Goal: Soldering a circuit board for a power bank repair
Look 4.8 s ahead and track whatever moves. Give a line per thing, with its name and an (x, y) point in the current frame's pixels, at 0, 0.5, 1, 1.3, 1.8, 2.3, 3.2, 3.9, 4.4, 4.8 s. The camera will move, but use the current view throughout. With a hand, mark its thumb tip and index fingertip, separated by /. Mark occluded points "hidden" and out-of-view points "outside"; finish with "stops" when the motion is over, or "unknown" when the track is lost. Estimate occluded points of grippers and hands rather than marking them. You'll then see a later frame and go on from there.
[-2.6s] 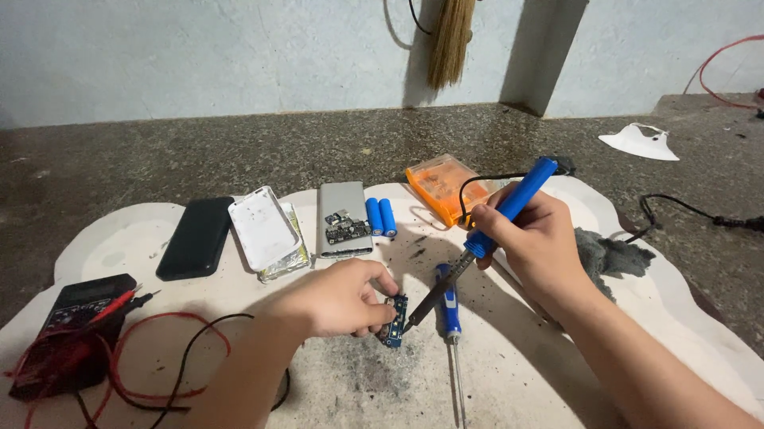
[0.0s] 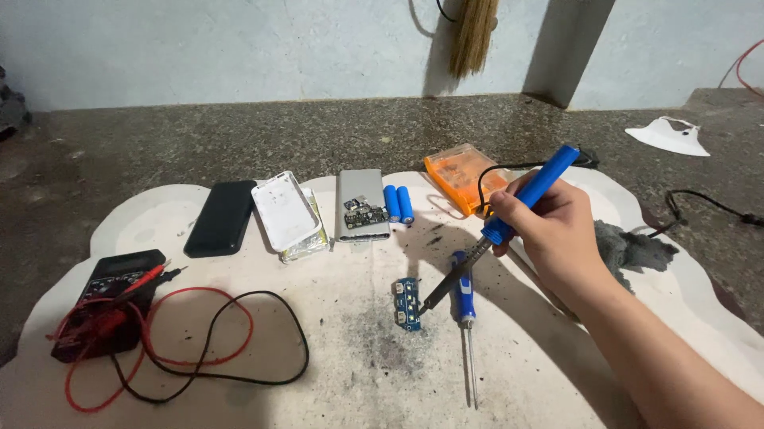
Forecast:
left hand: (309, 420)/(309, 414) (282, 400)/(282, 399) unknown

